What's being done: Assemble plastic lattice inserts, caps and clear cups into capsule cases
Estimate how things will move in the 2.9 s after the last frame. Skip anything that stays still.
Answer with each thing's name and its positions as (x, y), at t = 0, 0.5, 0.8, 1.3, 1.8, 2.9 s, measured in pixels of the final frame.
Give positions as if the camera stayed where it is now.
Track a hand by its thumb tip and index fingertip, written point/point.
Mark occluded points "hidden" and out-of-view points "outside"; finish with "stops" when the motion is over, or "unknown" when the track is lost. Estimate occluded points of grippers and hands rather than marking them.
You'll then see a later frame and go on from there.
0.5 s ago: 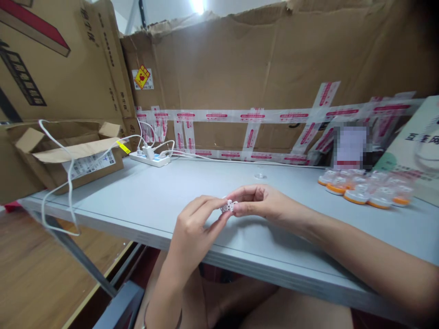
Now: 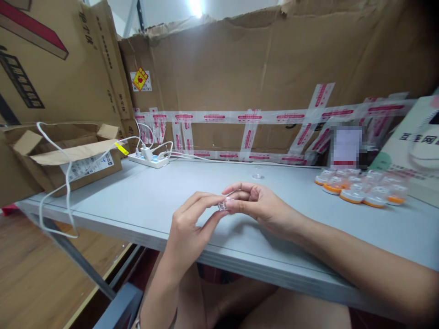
white plastic lattice insert: (223, 206) (207, 195) (207, 194) (214, 197) (214, 196) (274, 150)
round white and teal cap: hidden (226, 203) (227, 205) (225, 206) (226, 203) (269, 164)
left hand: (223, 210)/(229, 201) (206, 200)/(210, 188) (207, 199)/(211, 188) (213, 202)/(223, 189) (213, 203)/(219, 188) (270, 155)/(299, 142)
right hand: (227, 201)/(225, 195) (221, 212)/(222, 200) (224, 215)/(221, 205) (224, 223)/(216, 201) (225, 217)/(219, 195) (261, 175)/(278, 154)

